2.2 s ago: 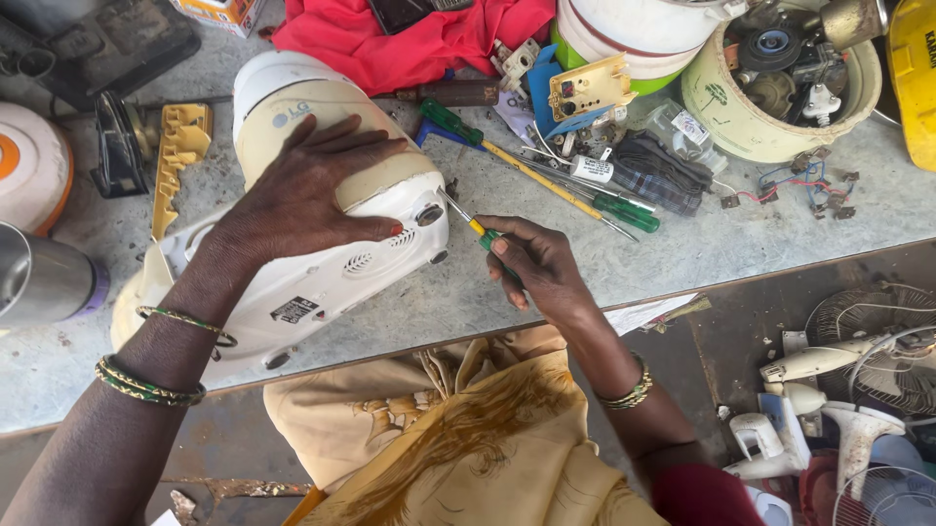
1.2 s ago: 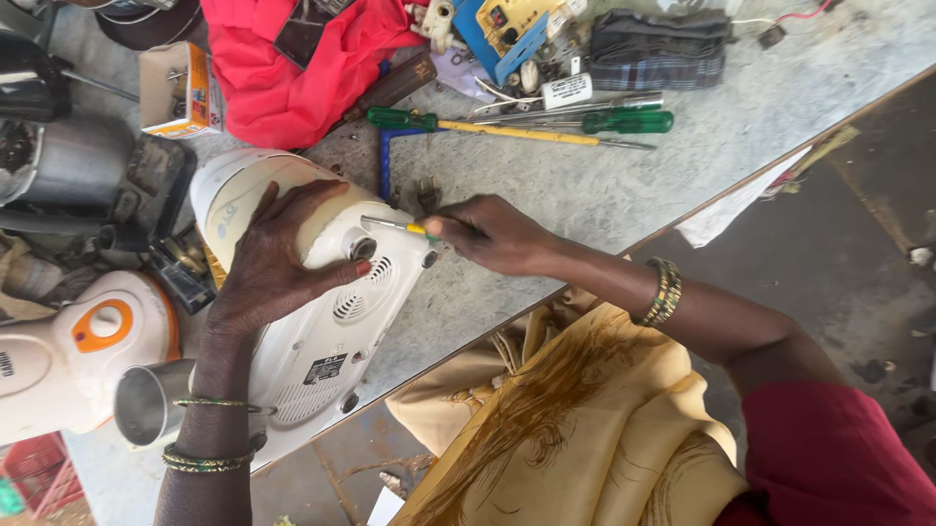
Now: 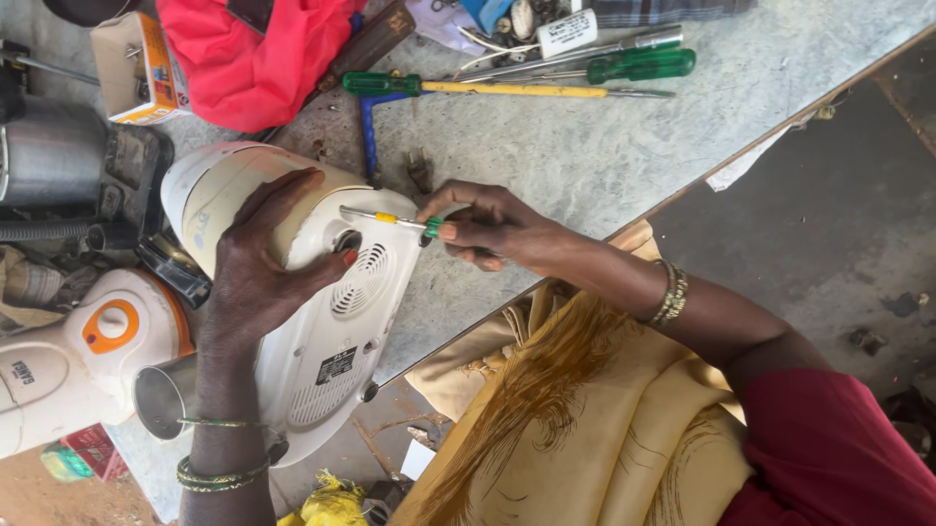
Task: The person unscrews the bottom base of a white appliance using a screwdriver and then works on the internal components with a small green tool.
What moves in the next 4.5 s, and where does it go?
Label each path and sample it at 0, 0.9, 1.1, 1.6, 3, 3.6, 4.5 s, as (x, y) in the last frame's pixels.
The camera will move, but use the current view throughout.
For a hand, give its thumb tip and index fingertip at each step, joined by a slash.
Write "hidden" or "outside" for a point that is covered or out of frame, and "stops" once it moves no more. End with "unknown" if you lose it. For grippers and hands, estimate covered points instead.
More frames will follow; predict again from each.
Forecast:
white LG mixer grinder base: (297, 292) (297, 293) (284, 307) (281, 323) (281, 323) (273, 321) (298, 301)
short green-handled screwdriver with yellow collar: (409, 224) (445, 199) (498, 208) (472, 269) (509, 291) (554, 199) (443, 167)
left hand: (352, 260)/(315, 179) (348, 243)/(311, 165) (394, 248)/(320, 165) (385, 273)/(409, 240) (407, 291)/(462, 290) (398, 233)/(329, 168) (358, 183)/(285, 147)
right hand: (440, 232)/(424, 224) (467, 219)/(443, 195) (509, 235)/(492, 200) (479, 291)/(491, 258) (532, 292)/(521, 312) (535, 242)/(532, 239) (384, 196)/(403, 184)

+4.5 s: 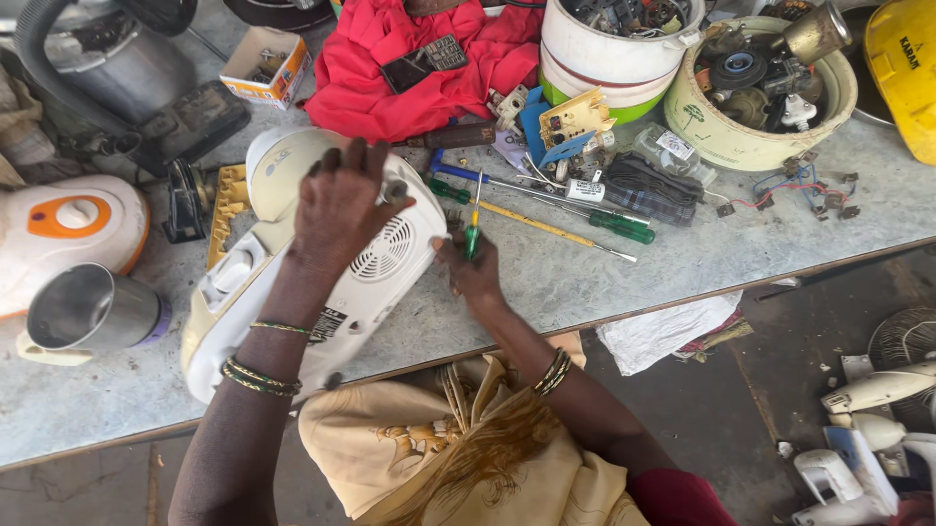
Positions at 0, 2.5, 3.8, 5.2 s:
white LG mixer grinder base: (314, 263) (271, 259) (290, 263) (305, 267)
short green-handled screwdriver with yellow collar: (474, 226) (427, 191) (450, 220) (446, 229)
right hand: (423, 224)/(434, 227) (393, 235)/(412, 194) (463, 243)/(460, 212) (486, 272)/(461, 225)

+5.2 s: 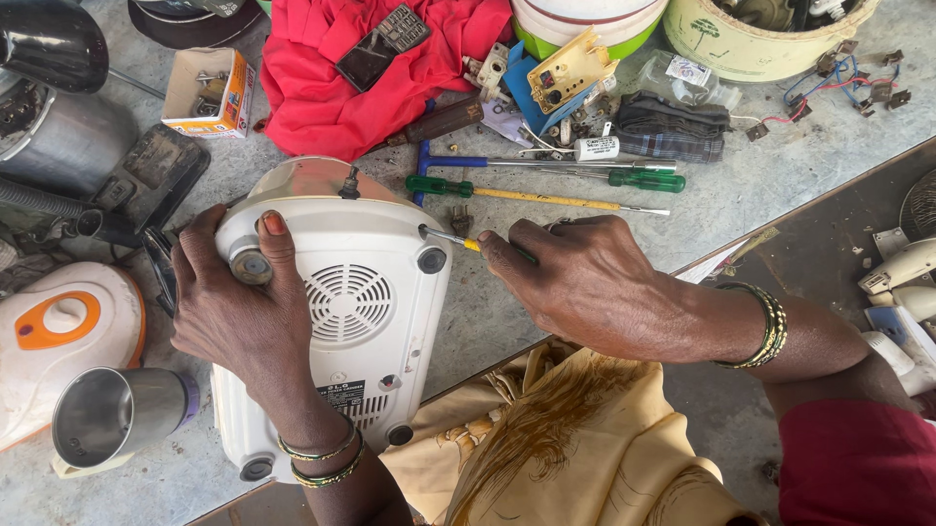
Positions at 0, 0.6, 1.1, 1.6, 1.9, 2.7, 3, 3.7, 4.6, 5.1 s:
white LG mixer grinder base: (333, 321) (332, 319) (331, 317) (335, 317) (348, 319) (363, 296) (351, 288) (386, 283) (370, 265) (367, 255)
short green-handled screwdriver with yellow collar: (475, 245) (467, 248) (463, 240) (475, 227) (490, 224) (538, 236) (521, 231) (494, 254) (480, 281) (482, 271)
left hand: (272, 215)/(224, 219) (272, 213)/(227, 216) (268, 215)/(228, 217) (282, 207)/(238, 210) (321, 192)/(267, 196) (475, 178)/(395, 157) (465, 174)/(394, 162) (421, 243)/(388, 163) (366, 280)/(385, 189) (370, 277)/(393, 187)
right hand: (530, 281)/(492, 238) (529, 300)/(489, 244) (532, 284)/(486, 243) (497, 250)/(525, 222) (518, 239)/(538, 224) (536, 237)/(543, 239) (527, 239)/(531, 244) (498, 268)/(500, 260) (492, 300)/(482, 272) (490, 284)/(475, 270)

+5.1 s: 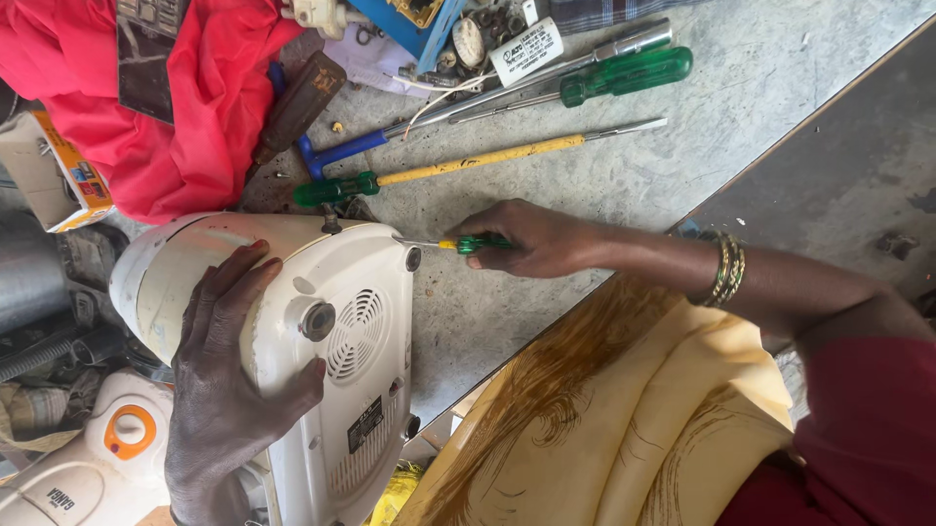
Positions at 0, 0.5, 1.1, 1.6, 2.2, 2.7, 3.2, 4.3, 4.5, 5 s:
white LG mixer grinder base: (292, 358) (294, 367) (315, 349) (336, 400) (317, 435) (322, 440) (326, 432) (329, 445) (322, 455) (323, 457)
short green-handled screwdriver with yellow collar: (455, 244) (439, 233) (435, 224) (421, 228) (440, 285) (422, 305) (380, 339) (431, 219) (427, 220) (416, 220)
left hand: (316, 362)/(275, 264) (315, 350)/(268, 254) (328, 238)/(272, 187) (231, 344)/(132, 324) (245, 398)/(145, 376) (262, 403)/(162, 380) (266, 403)/(168, 378) (275, 375)/(190, 345) (261, 389)/(169, 363) (258, 387)/(162, 364)
right hand: (467, 261)/(449, 240) (487, 238)/(445, 213) (433, 236)/(429, 230) (435, 245)/(412, 218) (473, 301)/(448, 269) (469, 316)/(454, 305) (459, 373)/(450, 356) (485, 229)/(475, 194) (444, 238)/(509, 210) (463, 224)/(489, 205)

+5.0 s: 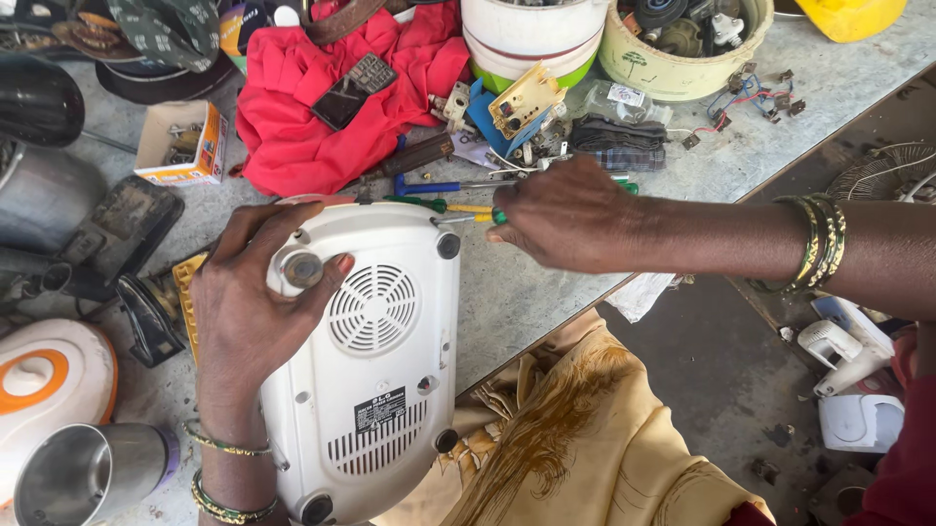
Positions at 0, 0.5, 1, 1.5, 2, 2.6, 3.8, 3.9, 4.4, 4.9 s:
white LG mixer grinder base: (360, 354) (360, 352) (351, 350) (338, 346) (330, 348) (334, 350) (313, 352) (313, 350) (310, 352) (324, 343)
short green-handled screwdriver with yellow collar: (486, 218) (459, 221) (452, 228) (440, 242) (436, 234) hidden (416, 246) (417, 246) (405, 254) (419, 230)
left hand: (352, 262)/(319, 204) (338, 269)/(305, 211) (314, 283)/(279, 226) (304, 298)/(261, 239) (290, 296)/(248, 238) (298, 296)/(256, 237) (271, 318)/(219, 257) (272, 317)/(221, 256) (263, 319)/(211, 261) (276, 304)/(226, 250)
right hand: (516, 225)/(534, 218) (513, 231)/(491, 211) (501, 235)/(478, 220) (516, 247)/(496, 221) (491, 219)/(479, 207) (466, 245)/(455, 227) (520, 299)/(436, 238) (510, 288)/(436, 239) (492, 293)/(429, 247) (480, 226)/(442, 189)

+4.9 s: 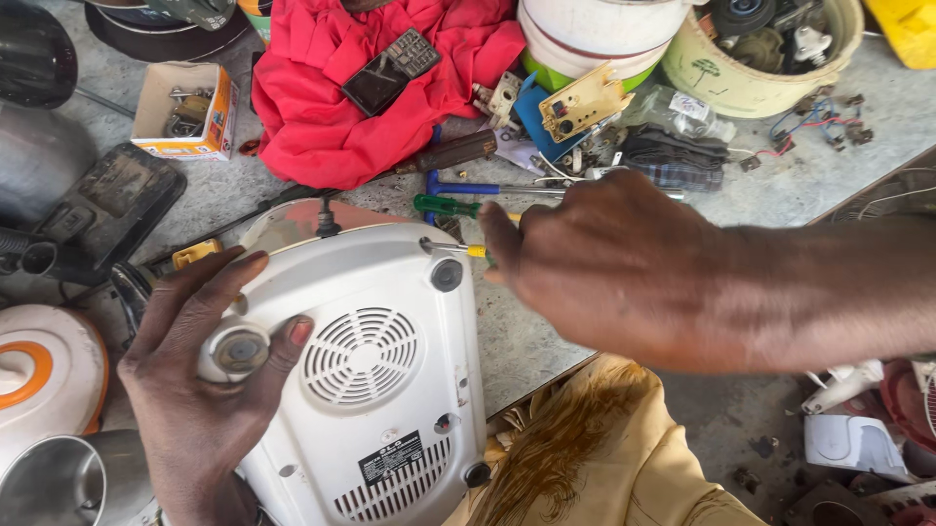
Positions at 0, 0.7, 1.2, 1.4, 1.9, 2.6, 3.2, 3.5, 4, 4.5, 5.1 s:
white LG mixer grinder base: (363, 373) (371, 379) (380, 382) (367, 380) (382, 376) (352, 387) (362, 387) (343, 396) (361, 392) (348, 398) (381, 384)
short green-handled screwdriver with yellow collar: (477, 251) (465, 242) (501, 221) (490, 224) (474, 232) (455, 216) (437, 219) (439, 210) (465, 211) (442, 221) (482, 198)
left hand: (310, 324)/(256, 261) (331, 306)/(288, 247) (340, 297)/(299, 238) (324, 304)/(276, 246) (337, 302)/(294, 243) (299, 314)/(243, 258) (303, 300)/(252, 247) (282, 324)/(223, 268) (310, 303)/(258, 250) (284, 331)/(226, 276) (337, 285)/(292, 230)
right hand: (549, 255)/(506, 206) (540, 255)/(508, 218) (511, 219)/(567, 230) (518, 232)/(542, 219) (528, 246)/(527, 212) (499, 204)/(509, 201) (466, 237)/(508, 211) (491, 214)/(491, 201) (503, 254)/(539, 223) (510, 215)/(494, 199) (530, 191)/(517, 192)

